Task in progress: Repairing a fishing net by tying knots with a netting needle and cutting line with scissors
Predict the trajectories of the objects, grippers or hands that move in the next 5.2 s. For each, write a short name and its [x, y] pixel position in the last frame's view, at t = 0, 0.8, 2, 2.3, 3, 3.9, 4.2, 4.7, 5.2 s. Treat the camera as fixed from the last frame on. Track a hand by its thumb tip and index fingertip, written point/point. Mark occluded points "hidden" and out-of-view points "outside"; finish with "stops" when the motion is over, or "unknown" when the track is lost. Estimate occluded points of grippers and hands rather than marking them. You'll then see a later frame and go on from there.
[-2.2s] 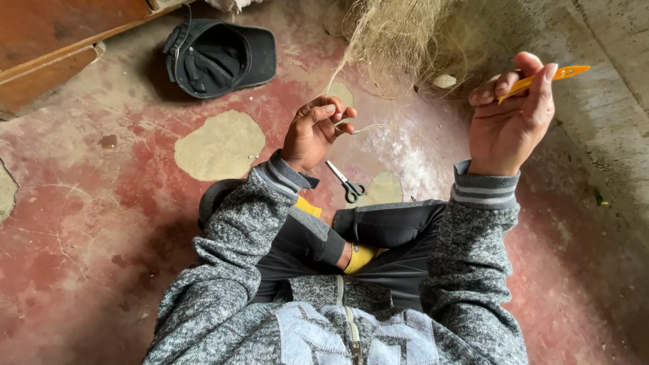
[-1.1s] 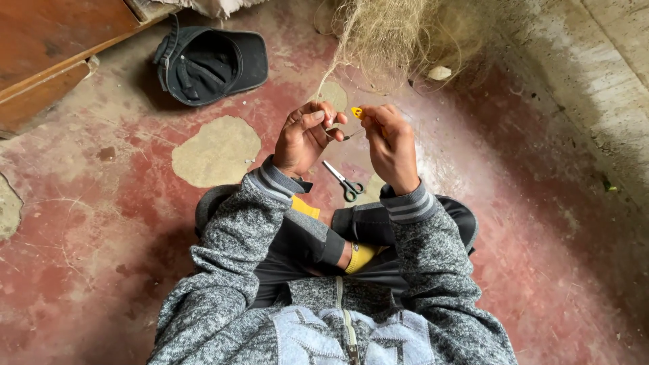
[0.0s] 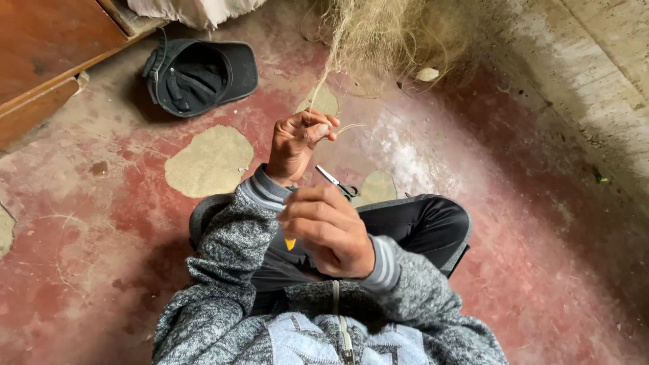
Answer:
yellow-orange netting needle: [291, 241] [366, 150] [272, 172] [303, 199] [371, 178] [345, 181] [366, 157] [299, 210] [292, 202]
pale tangled fishing net: [373, 29] [376, 42] [386, 51] [379, 47] [389, 49] [386, 48] [390, 47] [390, 50] [384, 51]
left hand: [324, 127]/[328, 127] [331, 133]/[331, 132] [345, 141]/[346, 145] [338, 137]/[338, 143] [347, 145]/[346, 148] [346, 132]/[344, 131] [342, 136]/[345, 136] [356, 150]/[351, 143] [349, 138]/[340, 132]
right hand: [293, 231]/[280, 236] [373, 151]/[369, 146] [274, 161]/[269, 168] [306, 193]/[299, 193] [378, 177]/[370, 166] [350, 172]/[348, 163] [370, 156]/[369, 146] [298, 212]/[297, 199] [290, 200]/[288, 199]

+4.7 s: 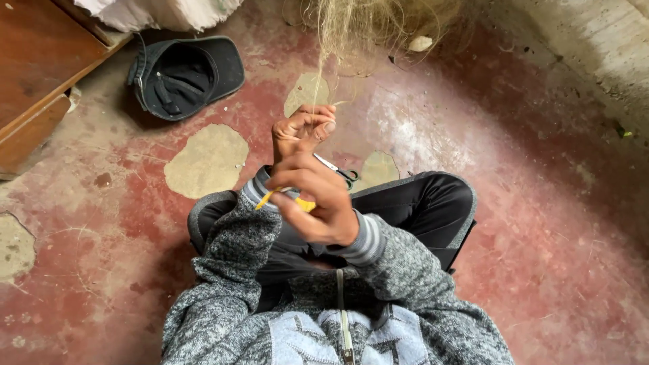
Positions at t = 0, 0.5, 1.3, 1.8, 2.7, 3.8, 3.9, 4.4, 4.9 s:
yellow-orange netting needle: [268, 198] [264, 190] [325, 143] [380, 128] [367, 111] [364, 130] [369, 131] [374, 132] [383, 120]
pale tangled fishing net: [357, 18] [350, 20] [343, 21] [344, 26] [331, 31] [334, 27] [335, 28] [350, 28] [348, 30]
left hand: [336, 130]/[330, 124] [326, 119]/[317, 114] [308, 114]/[308, 115] [309, 113]/[313, 112] [297, 105]/[299, 112] [308, 111]/[306, 109] [311, 109]/[302, 97] [329, 99]/[328, 94] [327, 101]/[327, 99]
right hand: [266, 200]/[265, 187] [262, 189]/[260, 188] [329, 139]/[329, 125] [353, 114]/[364, 93] [331, 107]/[330, 105] [333, 115]/[328, 114] [339, 116]/[335, 115] [344, 113]/[339, 112] [356, 101]/[353, 100]

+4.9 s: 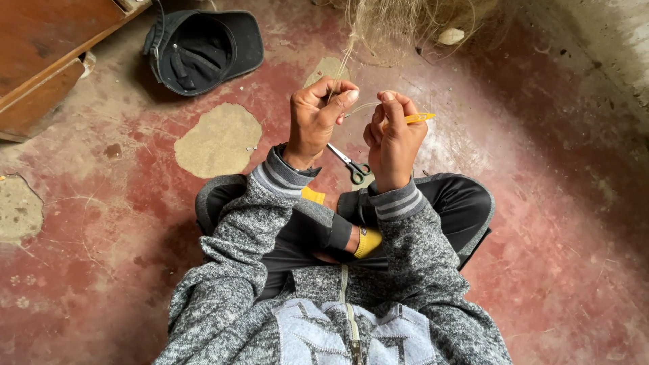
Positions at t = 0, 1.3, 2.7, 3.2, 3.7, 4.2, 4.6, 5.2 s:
yellow-orange netting needle: [413, 119] [399, 135] [402, 123] [398, 130] [396, 133] [408, 133] [384, 144] [389, 143]
left hand: [356, 93]/[356, 91] [343, 97]/[341, 95] [354, 109]/[359, 95] [350, 105]/[351, 104] [347, 103]/[349, 105] [349, 106]/[351, 109] [348, 106]/[352, 115] [347, 104]/[357, 107]
right hand: [385, 95]/[382, 94] [371, 108]/[366, 102] [368, 109]/[365, 113] [363, 114]/[359, 113] [368, 110]/[361, 104] [376, 109]/[371, 106] [353, 118]/[352, 114] [358, 118]/[354, 120]

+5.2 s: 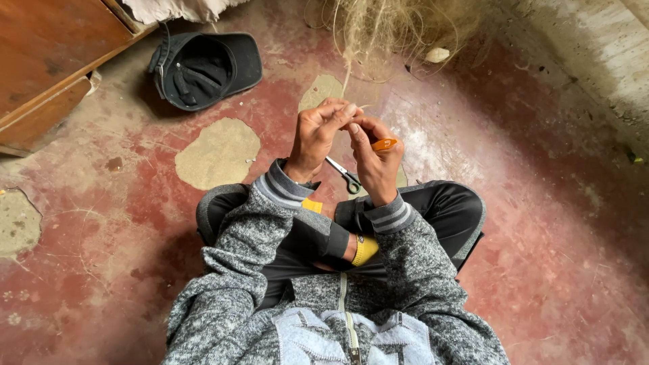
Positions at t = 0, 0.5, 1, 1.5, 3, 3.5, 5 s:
yellow-orange netting needle: [382, 145] [392, 134] [393, 134] [388, 153] [369, 190] [364, 198] [379, 203]
left hand: [342, 110]/[351, 113] [349, 112]/[354, 109] [348, 114]/[351, 109] [337, 105]/[341, 109] [333, 95]/[334, 93] [335, 96]/[336, 95] [341, 101]/[342, 106]
right hand: [352, 122]/[349, 125] [366, 117]/[362, 121] [362, 122]/[359, 126] [356, 137]/[350, 137] [338, 172]/[329, 166] [340, 185]/[327, 179] [355, 185]/[342, 182]

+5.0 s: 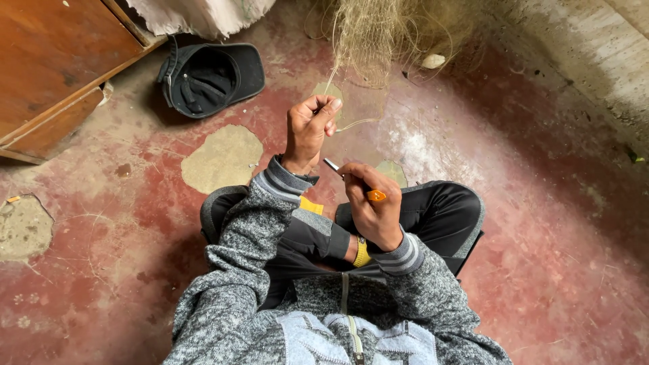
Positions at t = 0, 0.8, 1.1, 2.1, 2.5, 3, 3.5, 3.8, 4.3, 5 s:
yellow-orange netting needle: [375, 196] [385, 195] [389, 196] [380, 185] [427, 104] [348, 84] [317, 84] [326, 86] stops
pale tangled fishing net: [370, 29] [366, 27] [371, 27] [370, 20] [368, 22] [355, 15] [344, 9] stops
left hand: [338, 102]/[339, 107] [321, 95]/[318, 82] [325, 94]/[333, 95] [324, 102]/[324, 102] [320, 100]/[323, 103] [307, 87]/[310, 91] stops
right hand: [351, 179]/[339, 176] [359, 178]/[349, 175] [363, 176]/[353, 175] [347, 170]/[332, 162] [414, 107]/[398, 91] [347, 86]/[343, 86] [316, 88]/[313, 76] [324, 89]/[333, 70] [331, 86]/[326, 80] [336, 90]/[331, 90]

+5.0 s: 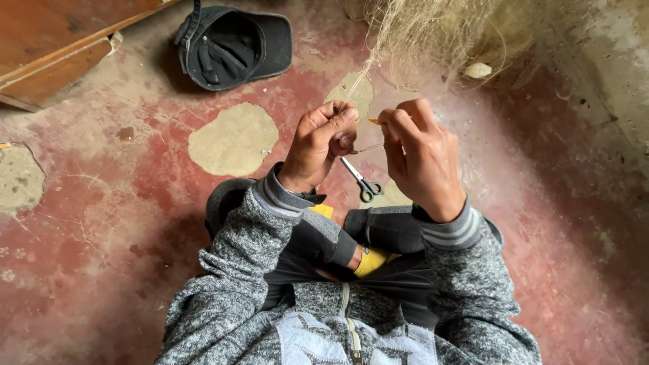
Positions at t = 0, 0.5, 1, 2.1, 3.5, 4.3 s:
yellow-orange netting needle: [378, 122] [372, 122] [383, 123] [399, 184] [365, 234] [368, 235]
pale tangled fishing net: [419, 28] [415, 28] [414, 27] [422, 38] [429, 42] [438, 52]
left hand: [353, 112]/[356, 116] [354, 114]/[356, 116] [356, 115]/[358, 119] [353, 119]/[368, 115] [372, 130]/[368, 136] [335, 137]/[341, 146]
right hand: [388, 123]/[382, 122] [376, 123]/[371, 120] [375, 120]/[372, 112] [384, 183]/[380, 172] [365, 234]/[351, 230] [360, 236]/[357, 221]

